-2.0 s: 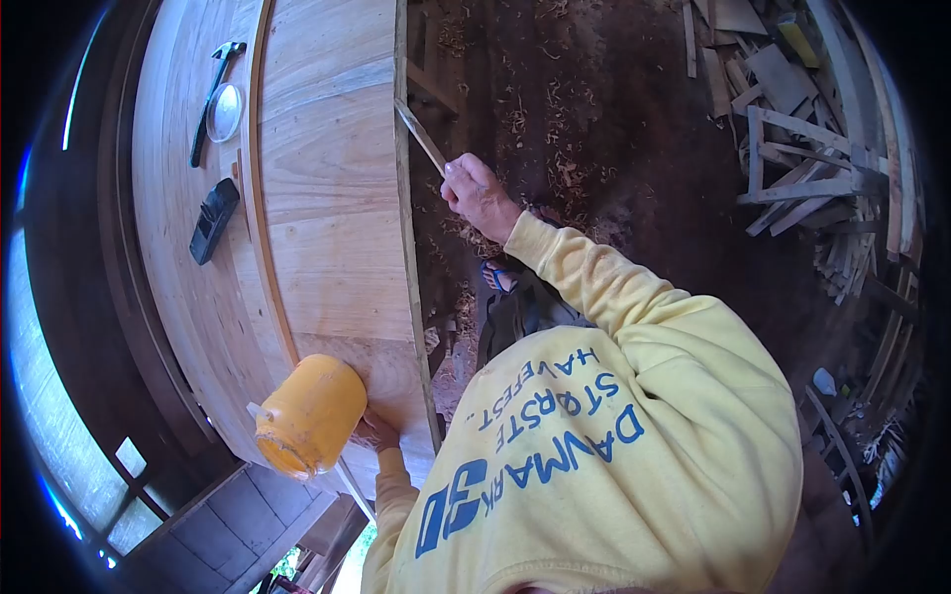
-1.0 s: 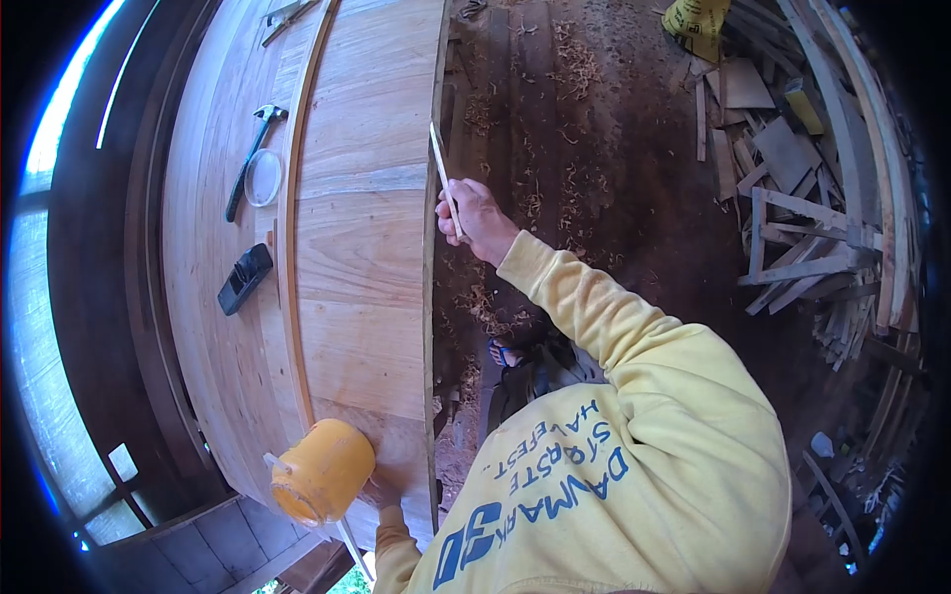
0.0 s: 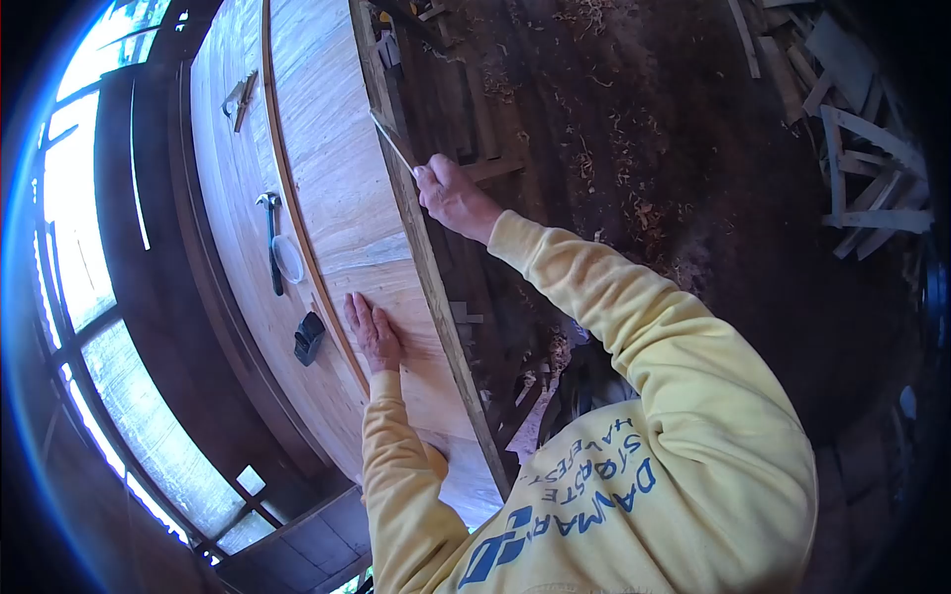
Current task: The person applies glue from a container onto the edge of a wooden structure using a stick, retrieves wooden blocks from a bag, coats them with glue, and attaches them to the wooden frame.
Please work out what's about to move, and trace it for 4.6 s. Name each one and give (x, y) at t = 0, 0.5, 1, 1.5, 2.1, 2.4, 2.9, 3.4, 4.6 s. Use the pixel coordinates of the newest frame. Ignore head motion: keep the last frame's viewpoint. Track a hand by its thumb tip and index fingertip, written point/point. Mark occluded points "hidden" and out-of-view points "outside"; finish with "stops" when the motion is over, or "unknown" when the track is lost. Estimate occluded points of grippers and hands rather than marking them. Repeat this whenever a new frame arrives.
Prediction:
flat wooden glue stick: (398, 151) (392, 103) (400, 144) (440, 299) (469, 382) (473, 369) (468, 363) (457, 315) (251, 289)
yellow plastic glue jar: (434, 462) (434, 462) (434, 462) (434, 462) (434, 462) (434, 462) (434, 462) (388, 437) (304, 245)
left hand: (376, 310)/(356, 292) (360, 253)/(339, 239) (359, 253)/(337, 239) (360, 253)/(338, 239) (355, 338)/(353, 316) (446, 469)/(452, 460) (432, 502)/(410, 496) (419, 476)/(397, 465) (345, 289)/(311, 283)
right hand: (412, 172)/(427, 184) (405, 124)/(419, 130) (414, 166)/(426, 172) (452, 310)/(460, 324) (477, 386)/(480, 398) (481, 372)/(481, 385) (483, 373)/(491, 379) (469, 322)/(479, 330) (232, 285)/(227, 258)

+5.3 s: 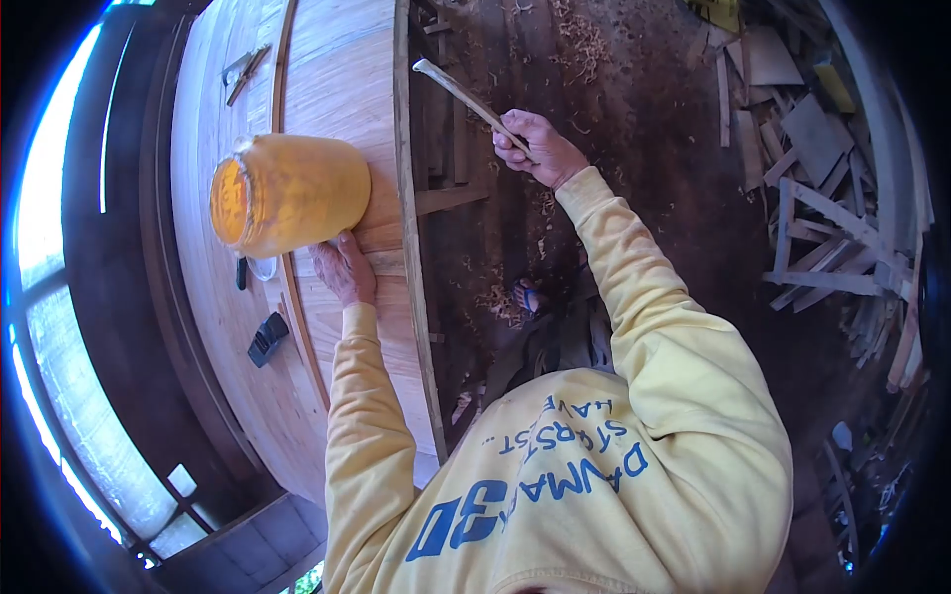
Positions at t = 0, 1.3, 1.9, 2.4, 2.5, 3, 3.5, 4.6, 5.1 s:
flat wooden glue stick: (475, 108) (426, 143) (422, 185) (427, 25) (417, 26) (415, 57) (432, 36) (412, 4) (415, 79)
right hand: (506, 117)/(508, 130) (441, 169)/(437, 182) (433, 208)/(434, 227) (438, 43)/(437, 56) (424, 41)/(426, 53) (420, 59)/(411, 72) (438, 53)/(440, 66) (404, 11)/(421, 15) (412, 97)/(428, 100)

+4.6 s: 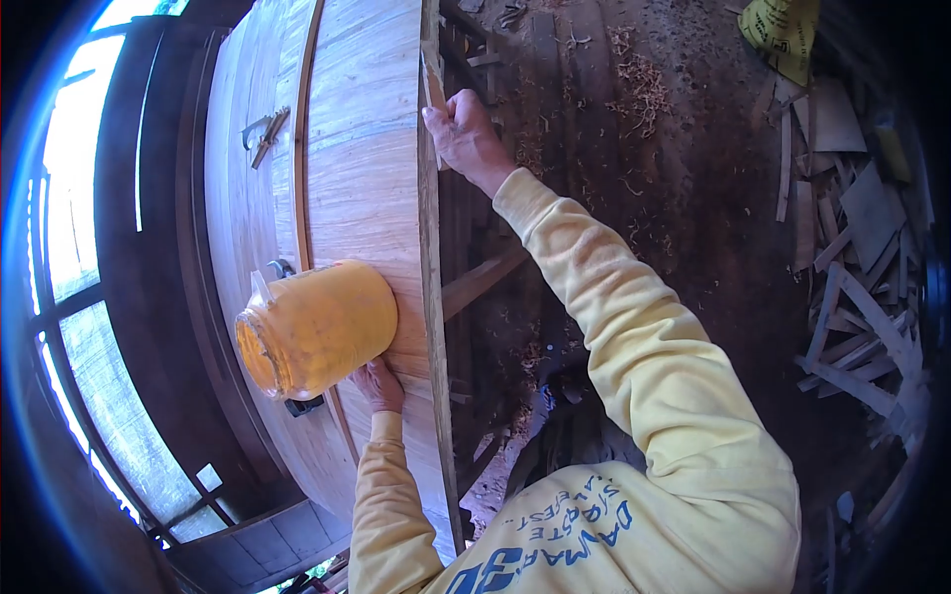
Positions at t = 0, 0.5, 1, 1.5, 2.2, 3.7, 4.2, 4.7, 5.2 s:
flat wooden glue stick: (435, 98) (440, 212) (444, 302) (443, 352) (435, 355) (278, 28) outside outside outside
yellow plastic glue jar: (316, 330) (316, 330) (316, 330) (316, 330) (316, 330) (293, 102) (299, 17) stops
left hand: (369, 352)/(359, 338) (369, 353)/(358, 339) (372, 353)/(362, 336) (375, 352)/(363, 336) (374, 353)/(347, 340) (351, 155)/(306, 156) (348, 68)/(318, 74) (349, 70)/(327, 74) (352, 68)/(330, 77)
right hand: (426, 110)/(448, 112) (435, 241)/(455, 239) (442, 336)/(462, 328) (443, 376)/(463, 369) (427, 367)/(447, 363) (298, 5)/(316, 6) outside outside outside

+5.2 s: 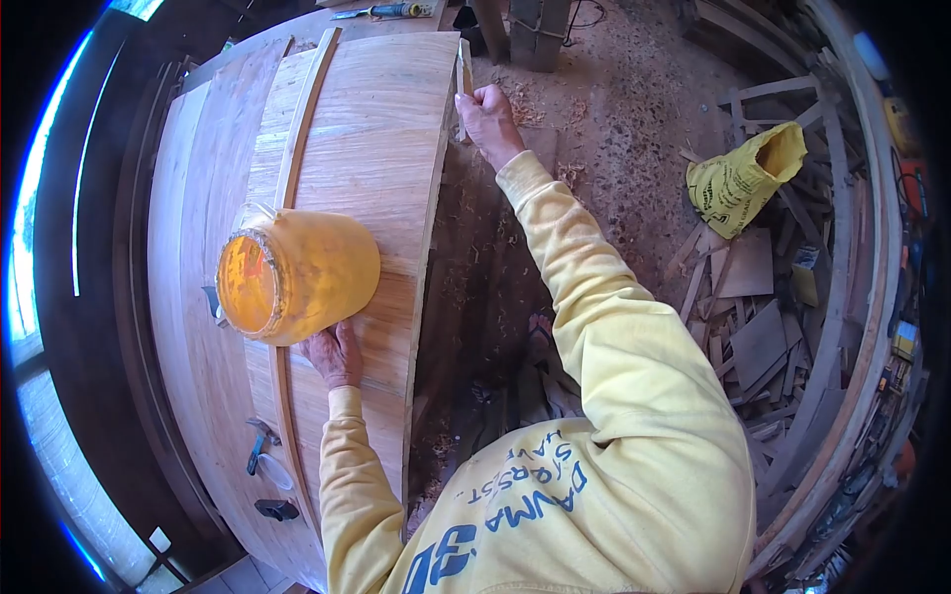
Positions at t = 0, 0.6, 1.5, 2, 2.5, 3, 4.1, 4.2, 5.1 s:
flat wooden glue stick: (464, 86) (465, 106) (434, 319) (448, 308) (493, 202) (477, 66) (437, 427) (445, 434) (504, 416)
long thin wooden strip: (297, 471) (297, 471) (297, 471) (297, 471) (297, 471) (297, 471) (297, 471) (297, 471) (295, 450)
left hand: (345, 318)/(316, 304) (345, 318)/(310, 304) (340, 321)/(307, 307) (340, 324)/(307, 308) (340, 319)/(308, 304) (343, 319)/(311, 304) (337, 425)/(309, 414) (314, 440)/(287, 438) (300, 443)/(284, 443)
right hand: (457, 96)/(467, 102) (457, 120)/(472, 119) (427, 341)/(446, 326) (442, 326)/(458, 301) (495, 222)/(508, 207) (471, 79)/(482, 71) (439, 441)/(449, 423) (453, 449)/(463, 433) (521, 438)/(524, 433)

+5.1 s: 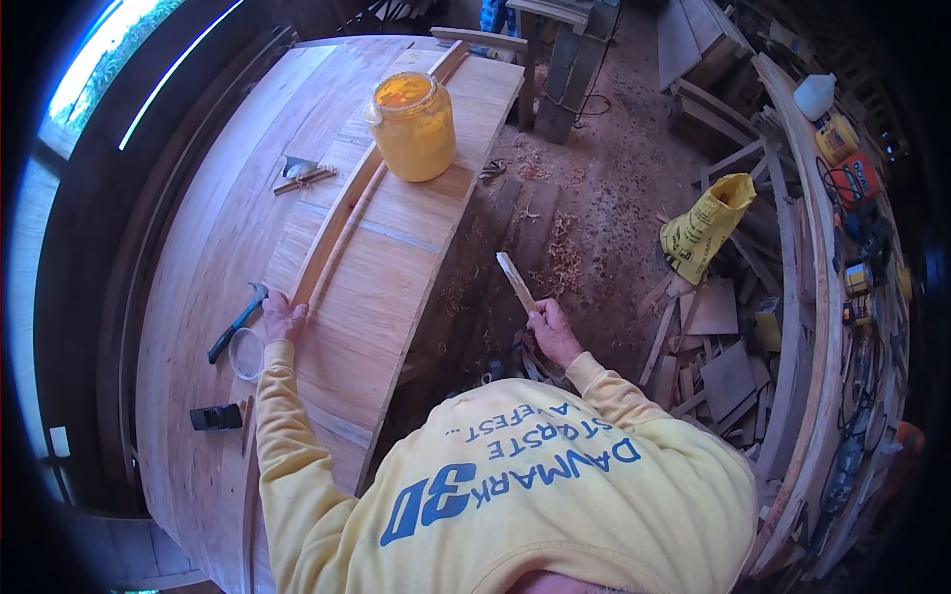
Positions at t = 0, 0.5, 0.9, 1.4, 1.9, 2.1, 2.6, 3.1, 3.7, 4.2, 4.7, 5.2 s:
flat wooden glue stick: (519, 287) (526, 275) (557, 261) (549, 269) (548, 263) (547, 257) (522, 254) (529, 222) (532, 162) (511, 153) (373, 237) (341, 275)
long thin wooden strip: (273, 349) (231, 324) (340, 348) (356, 348) (346, 338) (342, 360) (350, 385) (343, 367) (361, 370) (366, 385) (347, 381) (341, 370)
left hand: (302, 305)/(285, 300) (249, 275)/(237, 253) (367, 322)/(357, 294) (382, 311)/(373, 291) (371, 295)/(358, 278) (355, 333)/(340, 314) (373, 336)/(352, 332) (363, 294)/(350, 298) (391, 315)/(370, 300) (393, 315)/(376, 301) (376, 360)/(345, 352) (322, 444)/(307, 443)
right hand: (531, 314)/(533, 311) (537, 300)/(538, 298) (559, 286)/(558, 288) (553, 293)/(553, 295) (553, 286)/(553, 287) (553, 283)/(553, 286) (530, 277)/(530, 280) (538, 244)/(539, 244) (544, 183)/(545, 183) (529, 175)/(527, 174) (400, 253)/(399, 253) (368, 299)/(372, 294)

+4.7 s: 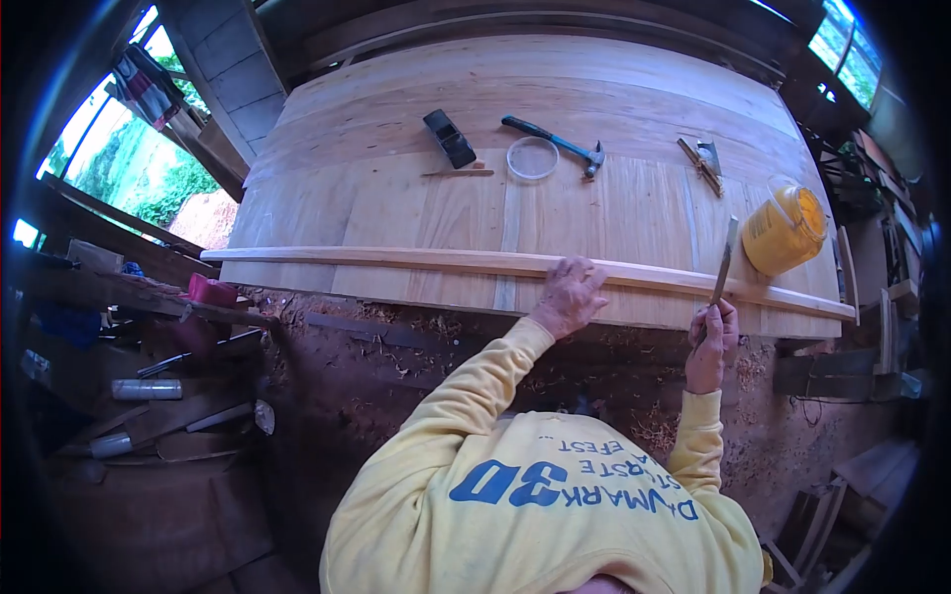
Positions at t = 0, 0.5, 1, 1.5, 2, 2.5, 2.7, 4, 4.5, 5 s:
flat wooden glue stick: (721, 275) (700, 262) (825, 227) (674, 176) (444, 157) (275, 196) (244, 186) (232, 253) (257, 310) (350, 407)
long thin wooden strip: (535, 264) (539, 254) (532, 262) (522, 254) (539, 220) (539, 220) (539, 220) (251, 238) (273, 258) (349, 284)
left hand: (601, 302)/(602, 270) (484, 262)/(478, 246) (493, 256)/(487, 234) (494, 249)/(482, 225) (336, 347)/(328, 338) (260, 336)/(260, 333) (233, 326)/(235, 325) (219, 242)/(222, 246) (228, 240)/(228, 234) (367, 272)/(374, 260)
right hand: (715, 305)/(712, 302) (688, 294)/(688, 294) (830, 250)/(839, 254) (837, 218)/(838, 227) (450, 173)/(448, 184) (278, 201)/(280, 209) (247, 193)/(248, 199) (226, 268)/(231, 270) (247, 324)/(253, 326) (329, 426)/(340, 427)

